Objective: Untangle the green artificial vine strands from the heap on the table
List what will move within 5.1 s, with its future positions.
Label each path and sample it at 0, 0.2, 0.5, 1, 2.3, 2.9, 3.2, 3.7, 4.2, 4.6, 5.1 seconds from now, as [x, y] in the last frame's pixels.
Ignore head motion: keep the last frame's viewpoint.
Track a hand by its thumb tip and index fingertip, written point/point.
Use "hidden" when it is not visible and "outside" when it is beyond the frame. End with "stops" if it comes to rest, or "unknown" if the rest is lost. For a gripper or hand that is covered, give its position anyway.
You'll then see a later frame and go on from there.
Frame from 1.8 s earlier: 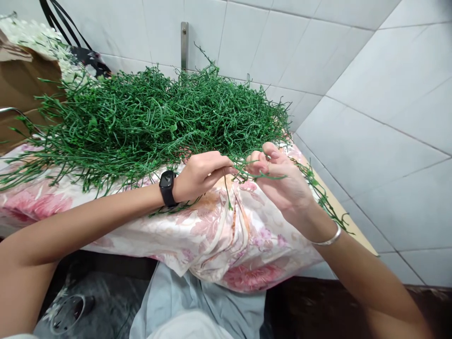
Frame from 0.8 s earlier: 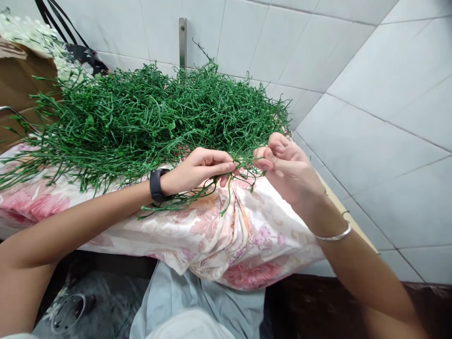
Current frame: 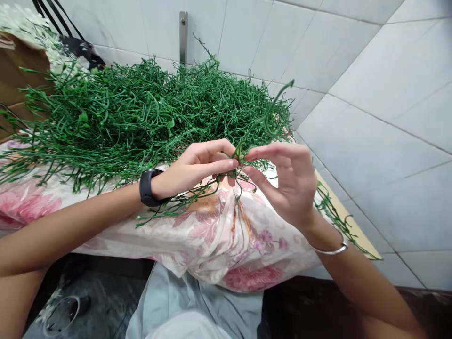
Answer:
bunch of green artificial vine strands: [215, 181] [215, 174] [219, 174] [216, 176] [212, 182] [208, 178] [211, 184] [211, 177] [204, 180] [203, 197] [199, 195]
left hand: [238, 163]/[237, 167] [236, 168]/[241, 166] [230, 162]/[244, 160] [239, 179]/[237, 176] [237, 186]/[240, 187] [235, 170]/[234, 175] [238, 178]/[235, 185] [232, 171]/[232, 169] [227, 159]/[222, 166] [237, 174]/[226, 186] [233, 173]/[219, 183]
right hand: [248, 176]/[262, 150] [249, 179]/[264, 158] [258, 174]/[275, 157] [246, 180]/[252, 159] [246, 179]/[264, 167] [238, 184]/[238, 154] [236, 183]/[233, 169] [244, 169]/[242, 170] [235, 174]/[250, 152] [243, 177]/[263, 185] [239, 183]/[232, 181]

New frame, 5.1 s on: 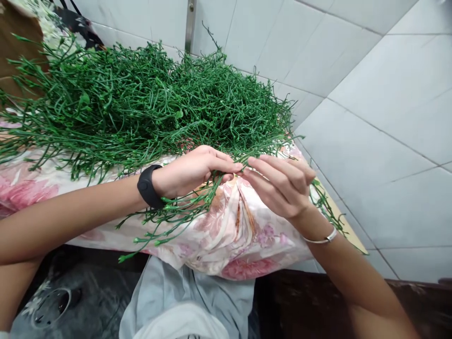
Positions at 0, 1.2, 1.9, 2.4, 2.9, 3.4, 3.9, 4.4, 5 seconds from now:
bunch of green artificial vine strands: [208, 188] [214, 185] [221, 184] [207, 190] [212, 190] [214, 186] [210, 173] [204, 171] [209, 188]
left hand: [247, 167]/[231, 177] [248, 167]/[246, 164] [245, 170]/[246, 167] [241, 155]/[234, 165] [248, 164]/[238, 174] [254, 164]/[247, 165] [236, 137]/[235, 144] [230, 129]/[226, 131] [248, 153]/[240, 156]
right hand: [248, 178]/[243, 176] [257, 163]/[274, 160] [255, 169]/[257, 157] [259, 178]/[285, 163] [245, 173]/[244, 168] [251, 166]/[253, 162] [273, 145]/[277, 144] [275, 145]/[276, 141] [235, 167]/[234, 169]

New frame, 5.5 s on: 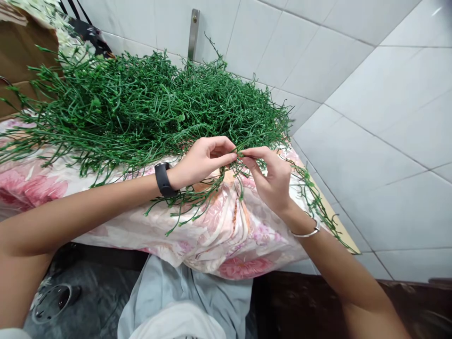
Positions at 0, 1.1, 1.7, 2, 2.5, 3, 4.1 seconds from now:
left hand: [241, 157]/[236, 157] [237, 166]/[236, 162] [245, 166]/[238, 166] [241, 167]/[235, 162] [236, 173]/[239, 169] [232, 158]/[234, 166] [248, 168]/[241, 178]
right hand: [245, 161]/[242, 157] [239, 167]/[241, 163] [241, 172]/[241, 167] [243, 168]/[243, 164] [242, 171]/[244, 170] [240, 167]/[237, 164] [254, 159]/[253, 169]

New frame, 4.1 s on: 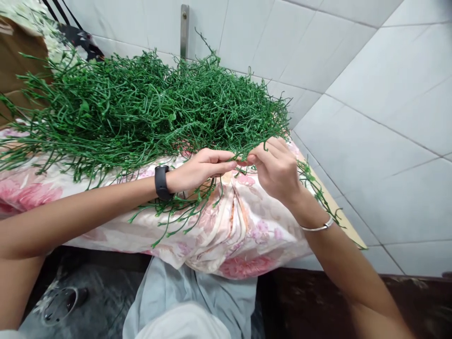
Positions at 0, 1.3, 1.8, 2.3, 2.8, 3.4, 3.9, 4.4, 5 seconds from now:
bunch of green artificial vine strands: [205, 190] outside hidden hidden hidden hidden hidden hidden hidden
small bunch of green vine sprigs: hidden hidden [217, 120] [221, 134] [224, 129] [230, 150] [225, 157] [224, 158] [230, 160]
left hand: [240, 165]/[235, 176] outside/[272, 4] [220, 112]/[220, 108] [223, 129]/[224, 119] [222, 124]/[226, 124] [231, 150]/[231, 150] [234, 145]/[223, 157] [232, 155]/[230, 161] [234, 160]/[227, 167]
right hand: [248, 155]/[247, 166] [260, 144]/[263, 126] [272, 137]/[267, 131] [217, 155]/[227, 125] [239, 139]/[230, 132] [252, 138]/[239, 141] [232, 156]/[226, 136] [231, 157]/[223, 147] [240, 146]/[253, 140]

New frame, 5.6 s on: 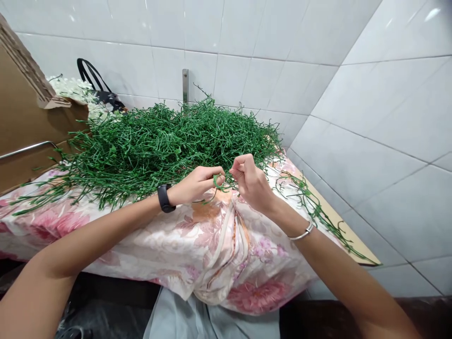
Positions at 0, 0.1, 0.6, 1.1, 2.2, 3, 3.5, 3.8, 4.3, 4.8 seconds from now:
small bunch of green vine sprigs: [219, 182] [218, 184] [212, 176] [213, 179] [212, 179] [217, 183] [212, 180] [205, 173] [210, 172] [209, 172]
left hand: [227, 177]/[219, 185] [226, 177]/[219, 184] [220, 173]/[221, 174] [223, 175]/[225, 170] [224, 173]/[218, 173] [227, 180]/[225, 191] [222, 176]/[218, 185] [216, 169]/[213, 177] [212, 173]/[222, 165] [217, 164]/[218, 165]
right hand: [233, 170]/[235, 170] [234, 168]/[234, 167] [262, 155]/[261, 145] [225, 180]/[224, 177] [226, 179]/[220, 172] [232, 179]/[229, 171] [239, 165]/[247, 163] [274, 148]/[283, 144] [269, 155]/[265, 150] [268, 162]/[261, 166]

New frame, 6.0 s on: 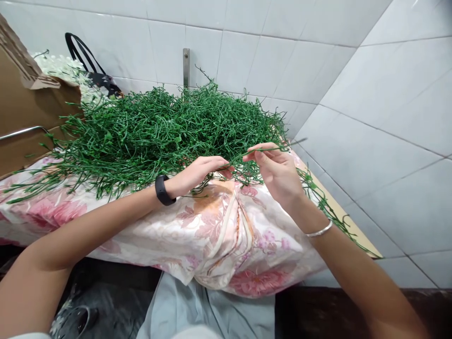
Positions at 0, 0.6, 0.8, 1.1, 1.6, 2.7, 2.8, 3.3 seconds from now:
long green vine strand with leaf: [272, 149] [306, 146] [305, 149] [303, 153] [244, 178] [237, 198] [238, 198] [243, 196]
left hand: [228, 163]/[233, 172] [228, 167]/[231, 154] [214, 148]/[229, 156] [228, 167]/[223, 163] [224, 161]/[222, 157] [230, 175]/[230, 182] [230, 174]/[229, 182] [235, 176]/[234, 162]
right hand: [256, 150]/[253, 151] [283, 135]/[269, 133] [282, 136]/[269, 135] [276, 141]/[265, 132] [235, 172]/[232, 159] [248, 163]/[257, 155] stops

